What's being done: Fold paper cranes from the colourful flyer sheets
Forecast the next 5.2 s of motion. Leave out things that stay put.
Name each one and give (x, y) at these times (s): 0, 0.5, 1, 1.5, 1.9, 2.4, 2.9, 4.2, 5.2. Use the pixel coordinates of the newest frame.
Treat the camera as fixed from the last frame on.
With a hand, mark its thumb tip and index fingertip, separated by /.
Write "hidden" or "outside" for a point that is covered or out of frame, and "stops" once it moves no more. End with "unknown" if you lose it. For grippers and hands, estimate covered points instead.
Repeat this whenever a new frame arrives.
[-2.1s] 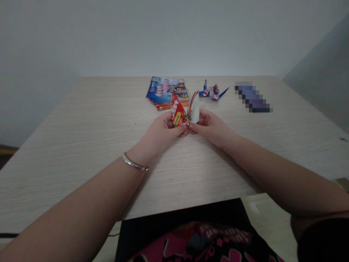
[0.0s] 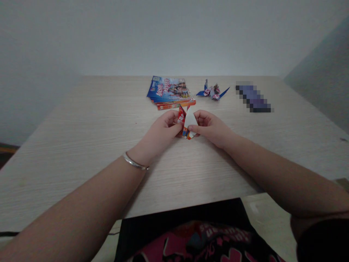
red and white folded flyer paper: (188, 123) (188, 128) (188, 130) (188, 133) (188, 140) (190, 135) (190, 133) (189, 124) (192, 122)
left hand: (189, 125)/(190, 122) (189, 122)/(186, 123) (188, 121)/(184, 123) (189, 123)/(185, 125) (189, 126)/(187, 129) (190, 124)/(187, 125) (185, 121)/(182, 121) (189, 126)/(188, 123) (191, 128)/(189, 122)
right hand: (184, 130)/(193, 124) (187, 123)/(195, 124) (188, 120)/(193, 121) (188, 123)/(194, 122) (186, 129)/(193, 126) (189, 122)/(193, 120) (189, 124)/(193, 121) (194, 127)/(184, 124) (195, 123)/(194, 124)

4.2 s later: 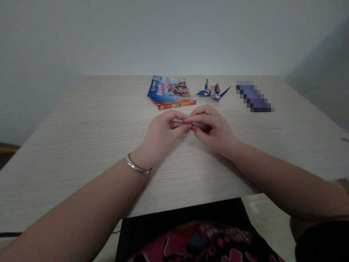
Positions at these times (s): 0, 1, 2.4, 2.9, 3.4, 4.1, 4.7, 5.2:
red and white folded flyer paper: (190, 124) (193, 123) (191, 134) (193, 140) (191, 142) (195, 144) (201, 148) (201, 153)
left hand: (190, 127)/(189, 123) (192, 128)/(190, 123) (186, 122)/(189, 122) (187, 122)/(190, 125) (186, 125)/(187, 130) (187, 124)/(191, 124) (193, 125)/(194, 127) (195, 127)/(193, 132)
right hand: (195, 127)/(185, 124) (196, 123)/(195, 125) (198, 124)/(195, 126) (196, 125)/(194, 126) (192, 127)/(192, 128) (194, 126)/(195, 126) stops

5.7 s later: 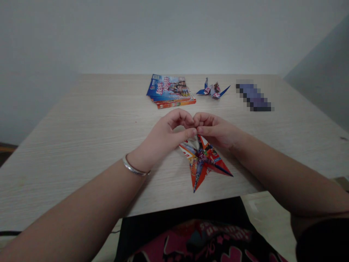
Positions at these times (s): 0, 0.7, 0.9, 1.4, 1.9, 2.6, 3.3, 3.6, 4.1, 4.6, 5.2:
red and white folded flyer paper: (201, 157) (198, 142) (198, 143) (199, 137) (198, 126) (190, 130) (189, 133) (189, 135) (190, 134) (189, 131) (193, 121)
left hand: (196, 132)/(192, 128) (192, 121)/(192, 121) (188, 120)/(190, 123) (179, 118)/(184, 110) (192, 132)/(189, 117) (182, 130)/(185, 120) (186, 127)/(185, 120) (186, 132)/(189, 128) (186, 138)/(186, 122) (187, 133)/(186, 121) (190, 143)/(192, 127)
right hand: (195, 133)/(197, 130) (194, 120)/(199, 122) (192, 124)/(194, 119) (194, 121)/(196, 118) (199, 111)/(203, 112) (190, 125)/(189, 122) (191, 134)/(192, 132) (190, 137)/(189, 133) (186, 145)/(190, 130) (191, 137)/(193, 129) (197, 120)/(201, 122)

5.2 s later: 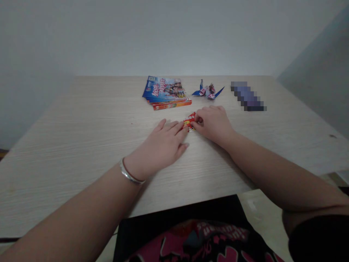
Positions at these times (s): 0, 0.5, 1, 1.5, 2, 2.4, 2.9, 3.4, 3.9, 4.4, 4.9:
red and white folded flyer paper: (189, 122) (192, 123) (194, 126) (194, 126) (191, 128) (186, 129) (184, 131) (185, 132) stops
left hand: (186, 144)/(188, 129) (187, 146)/(190, 130) (188, 147)/(193, 132) (191, 147)/(194, 132) (185, 139)/(189, 134) (177, 133)/(176, 129) (179, 132)/(178, 129) (177, 132)/(179, 132) (179, 133)/(176, 135) stops
right hand: (193, 122)/(197, 124) (196, 127)/(201, 121) (190, 120)/(199, 119) (198, 114)/(206, 116) (196, 121)/(191, 122) (188, 134)/(187, 132) (186, 137)/(182, 133) (186, 130)/(185, 129) (186, 134)/(186, 134) (199, 131)/(197, 131) (198, 130)/(196, 131)

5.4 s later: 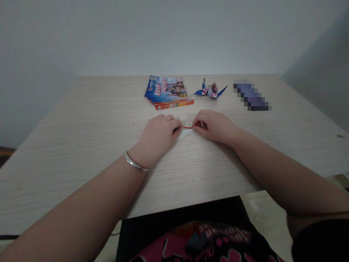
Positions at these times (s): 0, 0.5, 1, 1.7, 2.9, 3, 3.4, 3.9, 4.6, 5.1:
red and white folded flyer paper: (185, 130) (181, 120) (181, 124) (187, 121) (193, 123) (194, 123) (193, 122) (189, 127) (185, 131) (187, 127)
left hand: (180, 129)/(178, 132) (181, 124)/(181, 118) (185, 121)/(182, 125) (188, 123)/(180, 111) (184, 124)/(189, 122) (185, 124)/(188, 123) (186, 123)/(189, 125) (183, 120)/(186, 123) (183, 125)/(179, 107) (185, 134)/(184, 128)
right hand: (195, 127)/(195, 128) (181, 131)/(184, 124) (183, 126)/(188, 127) (191, 123)/(186, 120) (191, 122)/(188, 123) (190, 124)/(188, 124) (192, 123)/(191, 124) (193, 124)/(192, 123) (186, 129)/(190, 124) (188, 130)/(187, 125)

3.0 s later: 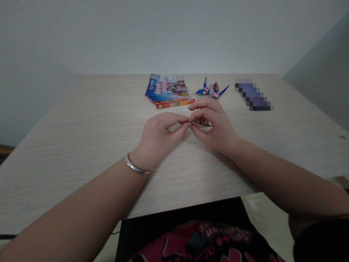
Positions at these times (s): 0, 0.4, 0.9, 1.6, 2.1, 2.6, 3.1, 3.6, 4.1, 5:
red and white folded flyer paper: (196, 123) (196, 122) (191, 127) (187, 131) (189, 127) (193, 125) (194, 123) (195, 122) (189, 123) (188, 125)
left hand: (186, 124)/(190, 123) (188, 123)/(191, 125) (185, 120)/(188, 123) (184, 125)/(181, 107) (186, 134)/(186, 128) (189, 138)/(191, 127) (193, 145)/(194, 129) (193, 142)/(194, 133) (182, 131)/(184, 129) (182, 129)/(182, 128)
right hand: (192, 125)/(190, 124) (194, 123)/(193, 124) (195, 124)/(194, 123) (187, 129)/(191, 124) (189, 130)/(188, 124) (191, 128)/(196, 120) (196, 118)/(200, 116) (205, 108)/(206, 110) (191, 129)/(190, 118) (194, 129)/(198, 129)

